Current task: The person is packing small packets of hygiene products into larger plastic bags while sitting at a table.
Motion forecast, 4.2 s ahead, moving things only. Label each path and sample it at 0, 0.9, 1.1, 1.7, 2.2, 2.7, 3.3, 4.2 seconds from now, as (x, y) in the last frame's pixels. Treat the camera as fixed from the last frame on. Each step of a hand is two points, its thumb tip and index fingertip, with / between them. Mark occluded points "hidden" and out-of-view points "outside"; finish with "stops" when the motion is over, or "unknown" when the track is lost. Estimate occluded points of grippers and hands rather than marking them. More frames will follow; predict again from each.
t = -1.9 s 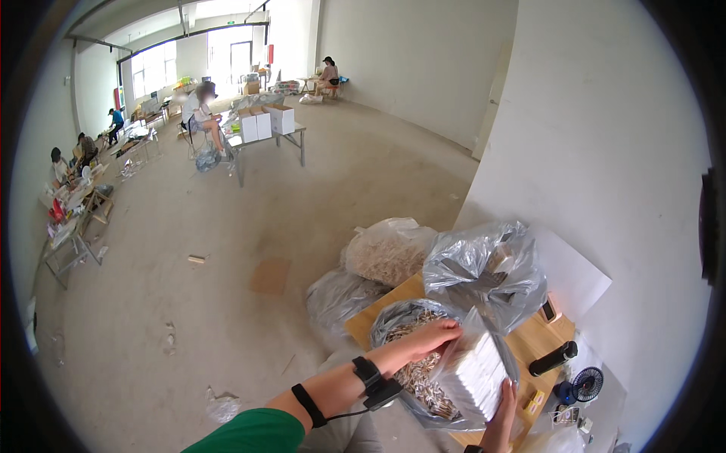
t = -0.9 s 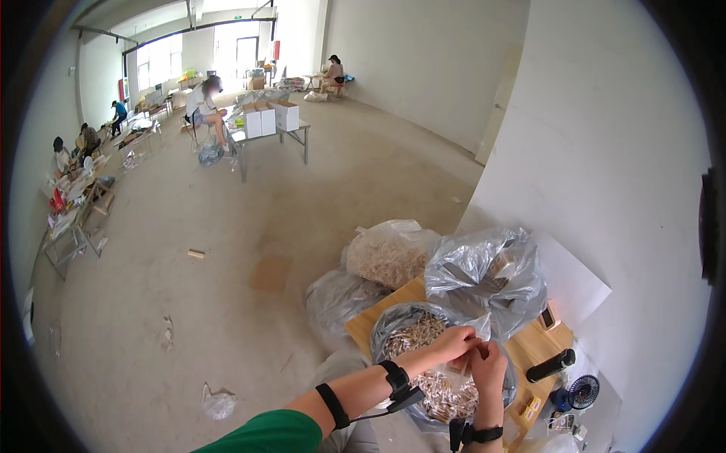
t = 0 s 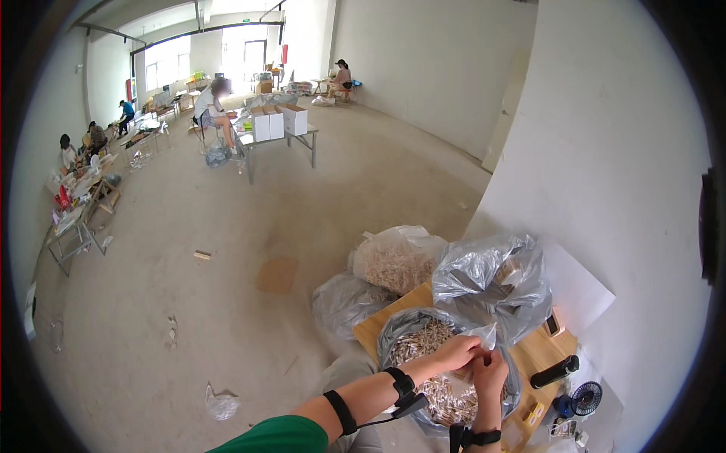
large clear zip bag: (472, 357) (470, 359) (471, 357) (469, 357) (483, 352) (467, 347) (475, 344) (493, 326)
bunch of cotton swab packets: (463, 371) (461, 375) (461, 375) (460, 378) (462, 364) (465, 350) (472, 348) (498, 324)
left hand: (483, 350)/(475, 351) (485, 351)/(478, 352) (484, 349)/(476, 350) (483, 347)/(475, 348) (487, 343)/(479, 343) (461, 321)/(456, 324) (461, 344)/(454, 347) (481, 294)/(485, 301)
right hand: (482, 356)/(484, 358) (483, 356)/(487, 355) (483, 356)/(486, 354) (486, 354)/(492, 345) (494, 349)/(501, 343) (512, 346)/(515, 342) (490, 360)/(509, 342) (520, 366)/(497, 358)

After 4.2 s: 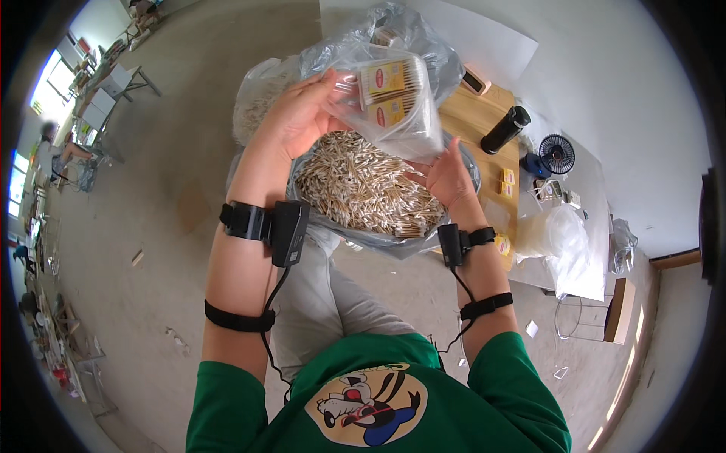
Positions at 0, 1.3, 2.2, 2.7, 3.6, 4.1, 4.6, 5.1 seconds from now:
large clear zip bag: (388, 104) (405, 112) (400, 88) (398, 75) (408, 123) (429, 123) (457, 121) (487, 113)
bunch of cotton swab packets: (394, 100) (405, 116) (399, 98) (391, 104) (393, 149) (400, 152) (391, 147) (398, 155)
left hand: (335, 74)/(354, 81) (376, 91)/(380, 85) (356, 46)/(351, 48) (349, 24)/(342, 25) (386, 56)/(379, 58) (379, 153)/(371, 119) (383, 205)/(379, 174) (404, 160)/(386, 117)
right hand: (456, 137)/(424, 139) (442, 129)/(451, 108) (455, 52)/(451, 50) (463, 34)/(461, 33) (436, 73)/(444, 50) (456, 89)/(460, 87) (486, 79)/(492, 78) (534, 100)/(536, 101)

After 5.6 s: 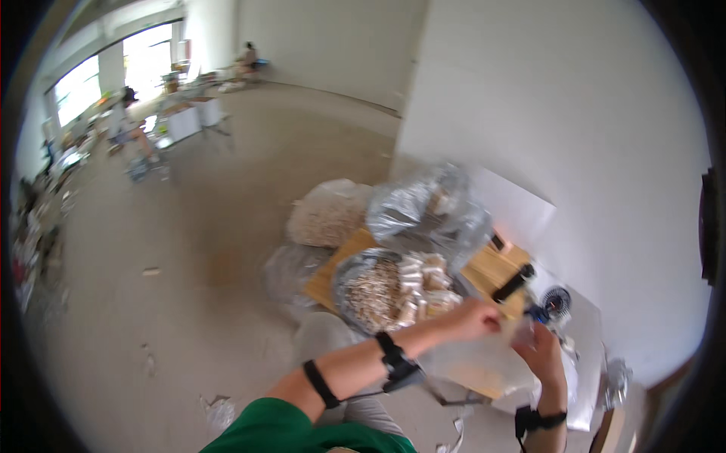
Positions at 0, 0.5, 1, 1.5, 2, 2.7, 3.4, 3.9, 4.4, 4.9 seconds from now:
large clear zip bag: (482, 360) (508, 406) (508, 425) (524, 403) (505, 408) (492, 412) (573, 400) (574, 392) (550, 371) (550, 371)
left hand: (498, 331)/(498, 325) (467, 382)/(468, 376) (488, 374)/(478, 373) (481, 369)/(480, 372) (476, 369)/(466, 374) (460, 366)/(445, 374) (534, 395)/(545, 382) (461, 367)/(467, 355) (426, 329)/(424, 322) (413, 319)/(400, 316)
right hand: (519, 346)/(525, 339) (547, 375)/(542, 379) (561, 400)/(554, 403) (565, 407)/(555, 410) (546, 409)/(535, 411) (509, 422)/(500, 423) (545, 432)/(545, 426) (553, 413)/(551, 415) (514, 430)/(516, 431) (449, 378)/(450, 375)

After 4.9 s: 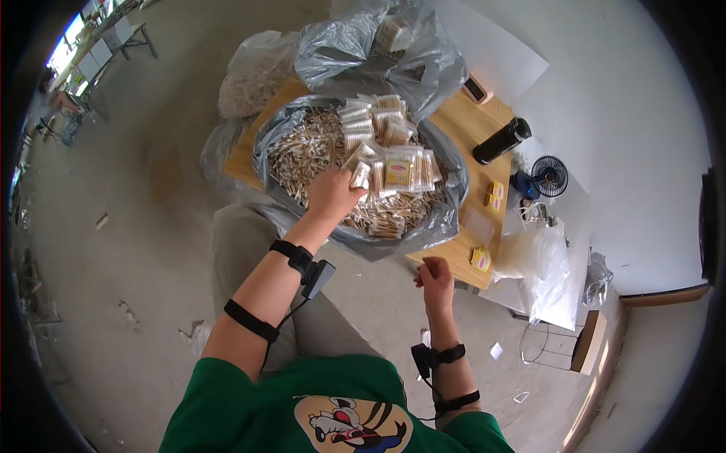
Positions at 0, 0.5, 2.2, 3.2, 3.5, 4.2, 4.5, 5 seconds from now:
small clear swab pouch: (362, 168) (331, 150) (401, 184) (381, 187) (381, 188) (390, 185) (382, 192) (380, 191)
bundle of wooden cotton swabs: (362, 168) (331, 150) (404, 181) (381, 184) (379, 185) (391, 185) (382, 196) (381, 195)
left hand: (364, 190)/(345, 187) (325, 151)/(317, 159) (398, 195)/(399, 205) (382, 206)/(379, 206) (378, 208)/(374, 207) (375, 176)/(377, 174) (379, 188)/(380, 181) (379, 179)/(372, 183)
right hand: (423, 267)/(424, 262) (382, 200)/(386, 184) (405, 208)/(403, 199) (397, 211)/(401, 201) (395, 206)/(403, 191) (402, 208)/(404, 192) (394, 194)/(395, 187) (400, 177)/(398, 178)

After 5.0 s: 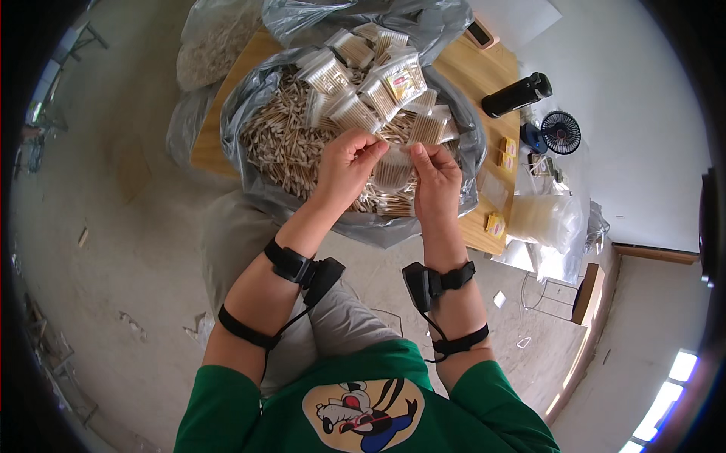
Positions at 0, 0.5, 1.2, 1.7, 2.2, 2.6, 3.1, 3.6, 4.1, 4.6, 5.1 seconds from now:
small clear swab pouch: (392, 168) (392, 156) (391, 177) (376, 158) (362, 151) (342, 137) (373, 148) (412, 179) (460, 188) (495, 183) (495, 185)
bundle of wooden cotton swabs: (392, 171) (391, 157) (391, 178) (411, 165) (411, 163) (420, 163) stops
small yellow label card: hidden hidden hidden (380, 159) (376, 160) (373, 160) (461, 193) (488, 221) (497, 224) stops
left hand: (387, 150)/(378, 155) (375, 138)/(368, 142) (383, 150)/(364, 161) (357, 131)/(342, 140) (351, 126)/(335, 132) (328, 112)/(313, 120) (330, 116)/(329, 136) (372, 144)/(365, 159) (394, 161)/(388, 170) (368, 143)/(365, 152) (350, 132)/(335, 101)
right hand: (414, 146)/(410, 147) (418, 159)/(407, 157) (417, 157)/(408, 164) (433, 150)/(423, 161) (433, 153)/(439, 152) (375, 173)/(380, 156) (469, 194)/(470, 194) (494, 227)/(499, 229) (457, 201)/(469, 192) (497, 188)/(513, 179) (465, 181)/(481, 165)

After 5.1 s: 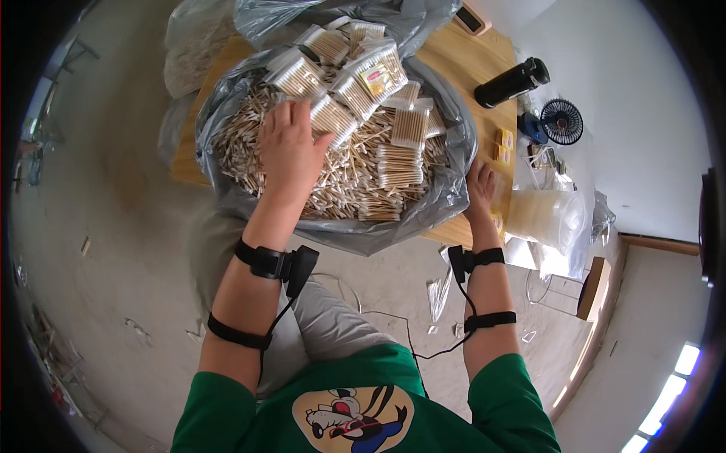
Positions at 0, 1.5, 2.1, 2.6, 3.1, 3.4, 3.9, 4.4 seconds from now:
cotton swab packet with yellow label: (290, 111) (366, 166) (371, 162) (371, 152) (365, 168) (357, 178) (353, 168) (353, 149)
left hand: (328, 134)/(309, 103) (369, 177)/(361, 183) (373, 186)/(366, 183) (359, 151)/(356, 146) (364, 157)/(361, 149) (356, 146)/(350, 153) (348, 140)/(341, 143) (346, 141)/(341, 139)
right hand: (461, 177)/(477, 160) (380, 191)/(383, 163) (395, 174)/(401, 161) (406, 180)/(410, 162) (386, 159)/(388, 151) (399, 147)/(398, 150) (379, 149)/(381, 147) (374, 135)/(371, 129)

